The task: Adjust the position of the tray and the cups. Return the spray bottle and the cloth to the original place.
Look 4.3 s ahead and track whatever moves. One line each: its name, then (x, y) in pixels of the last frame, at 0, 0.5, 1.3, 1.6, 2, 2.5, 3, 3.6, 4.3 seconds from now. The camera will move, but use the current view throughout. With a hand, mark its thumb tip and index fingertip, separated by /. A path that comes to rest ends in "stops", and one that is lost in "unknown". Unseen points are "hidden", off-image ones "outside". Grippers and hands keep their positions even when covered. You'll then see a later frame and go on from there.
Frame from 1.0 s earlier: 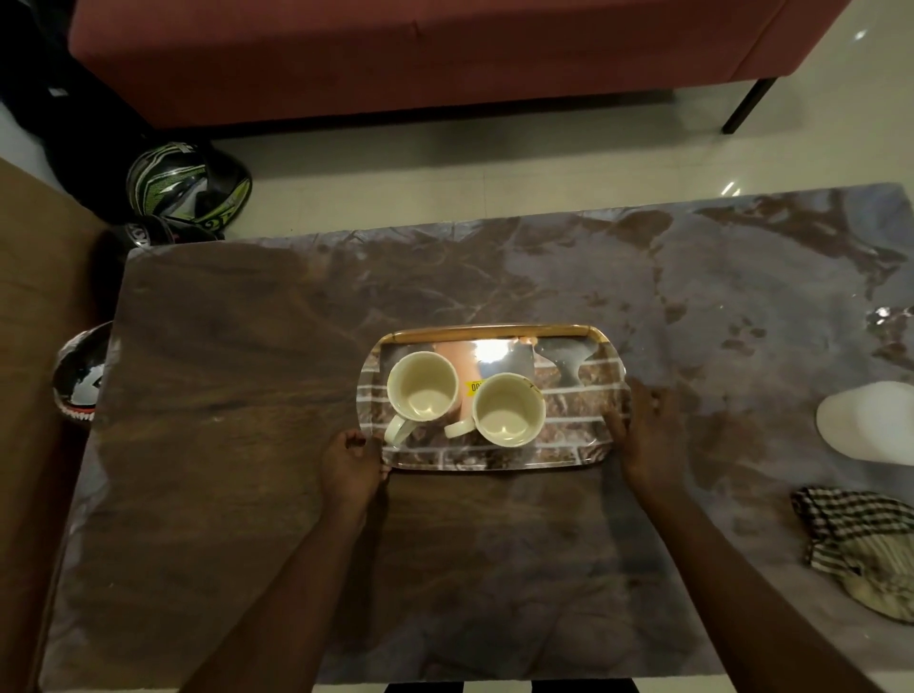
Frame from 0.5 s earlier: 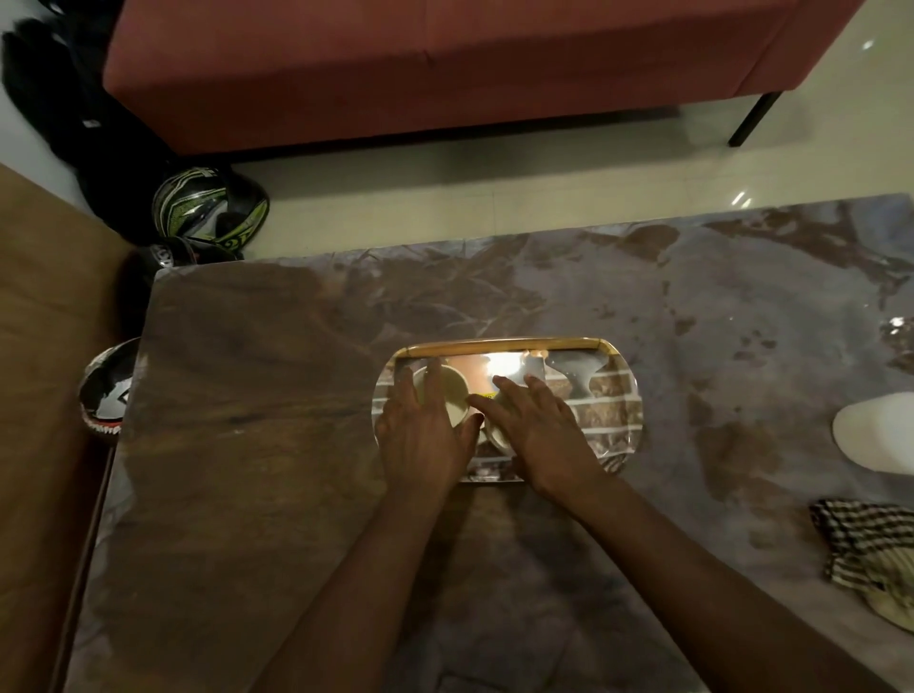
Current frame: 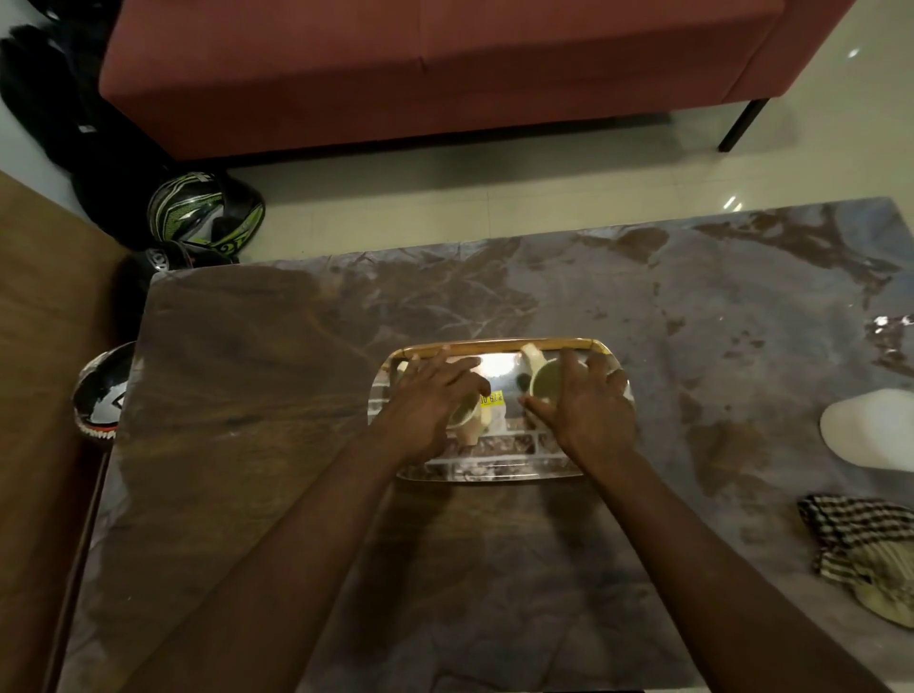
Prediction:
white spray bottle with blue nozzle: (874, 429) (874, 429) (874, 429) (874, 429) (874, 429) (874, 429) (874, 429) (874, 429) (856, 419)
left hand: (457, 433)/(486, 385) (493, 412)/(458, 360) (475, 390)/(446, 358) (374, 436)/(369, 427) (378, 448)/(371, 437) (485, 383)/(439, 357) (479, 413)/(460, 372) (767, 409)/(762, 356) outside/(891, 391)
right hand: (524, 394)/(568, 348) (531, 394)/(550, 343) (558, 381)/(584, 339) (633, 426)/(644, 408) (622, 424)/(634, 390) (526, 389)/(546, 342) (539, 438)/(525, 394) (745, 462)/(760, 425) (859, 577)/(855, 515)

